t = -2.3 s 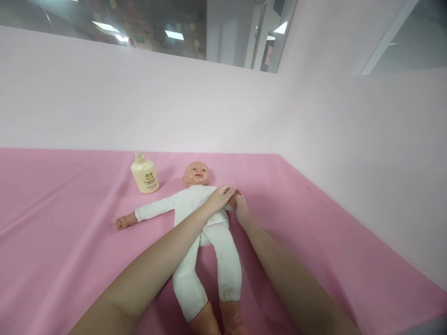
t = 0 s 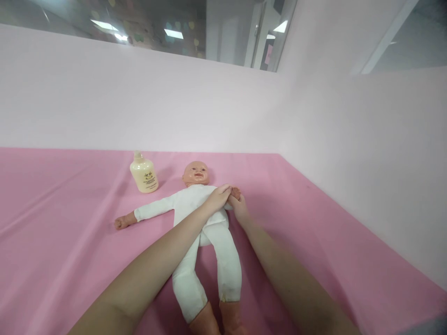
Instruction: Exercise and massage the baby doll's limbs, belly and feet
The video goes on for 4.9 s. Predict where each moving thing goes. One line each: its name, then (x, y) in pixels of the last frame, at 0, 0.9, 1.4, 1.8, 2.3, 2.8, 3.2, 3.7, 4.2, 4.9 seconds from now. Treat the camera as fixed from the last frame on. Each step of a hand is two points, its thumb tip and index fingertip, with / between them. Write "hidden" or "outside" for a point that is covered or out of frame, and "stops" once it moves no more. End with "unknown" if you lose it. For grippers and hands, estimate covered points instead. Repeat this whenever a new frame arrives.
left hand: (233, 188)/(234, 194) (237, 189)/(237, 193) (238, 188)/(236, 194) (237, 188)/(235, 194) (238, 190)/(236, 194) (240, 195)/(235, 194) (237, 187)/(235, 194) (237, 191)/(234, 195) stops

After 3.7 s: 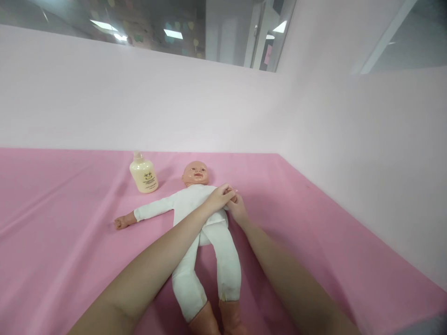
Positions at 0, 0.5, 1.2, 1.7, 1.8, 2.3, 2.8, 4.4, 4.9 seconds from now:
left hand: (236, 191)/(234, 195) (234, 193)/(234, 195) (235, 193)/(233, 195) (233, 190)/(233, 195) (232, 190)/(232, 195) (237, 192)/(234, 196) (239, 197)/(235, 195) (173, 203)/(185, 203) (145, 207)/(155, 204)
right hand: (224, 198)/(221, 196) (223, 199)/(221, 197) (223, 201)/(220, 198) (224, 199)/(223, 199) (224, 199)/(223, 198) (223, 200)/(222, 198) (221, 199)/(221, 194) (236, 195)/(249, 184) (218, 205)/(215, 191)

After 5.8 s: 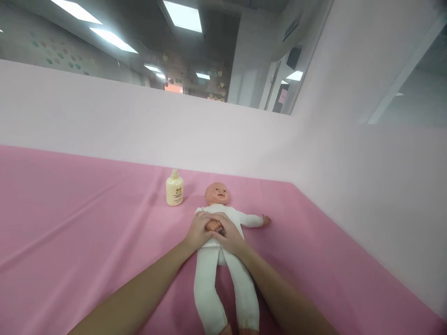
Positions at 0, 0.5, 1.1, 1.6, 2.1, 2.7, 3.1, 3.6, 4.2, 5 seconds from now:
left hand: (220, 227)/(218, 224) (217, 226)/(214, 222) (217, 225)/(221, 223) (220, 227)/(221, 225) (216, 222)/(217, 229) (213, 221)/(219, 222) (215, 222)/(220, 224) (214, 223)/(220, 221) (218, 228)/(220, 223) (216, 225)/(219, 226)
right hand: (210, 231)/(208, 216) (212, 226)/(208, 215) (219, 218)/(211, 214) (217, 219)/(211, 215) (218, 217)/(211, 213) (219, 216)/(211, 213) (215, 222)/(211, 215) (217, 218)/(211, 214) stops

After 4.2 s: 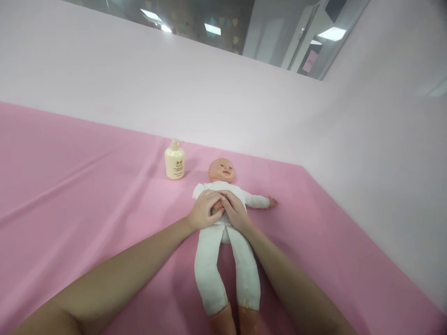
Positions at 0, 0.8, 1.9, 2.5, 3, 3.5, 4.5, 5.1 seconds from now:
left hand: (223, 208)/(226, 203) (220, 205)/(224, 206) (214, 206)/(222, 208) (219, 205)/(224, 205) (221, 204)/(225, 205) (223, 205)/(224, 206) (219, 202)/(225, 204) (220, 202)/(225, 204)

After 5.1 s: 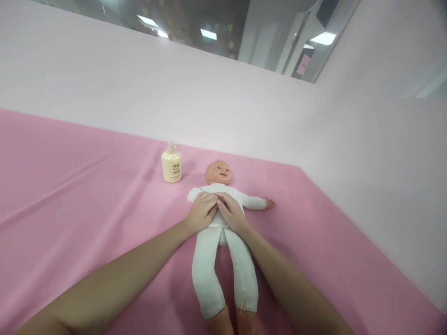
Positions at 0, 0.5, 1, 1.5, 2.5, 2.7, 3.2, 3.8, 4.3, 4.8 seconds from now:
left hand: (217, 204)/(222, 206) (216, 203)/(223, 203) (217, 206)/(223, 203) (218, 205)/(224, 205) (214, 209)/(222, 207) (213, 210)/(221, 208) (215, 208)/(222, 207) (218, 205)/(222, 207) (214, 210)/(222, 208) (211, 213)/(222, 208)

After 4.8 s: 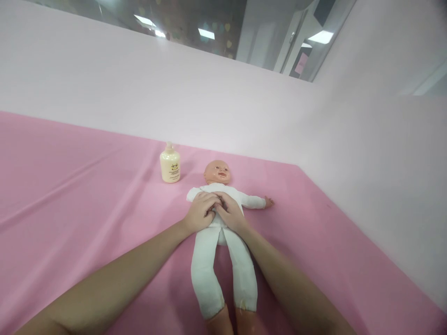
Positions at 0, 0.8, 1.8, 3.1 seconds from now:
left hand: (210, 212)/(221, 207) (214, 203)/(221, 201) (216, 202)/(218, 197) (213, 203)/(219, 201)

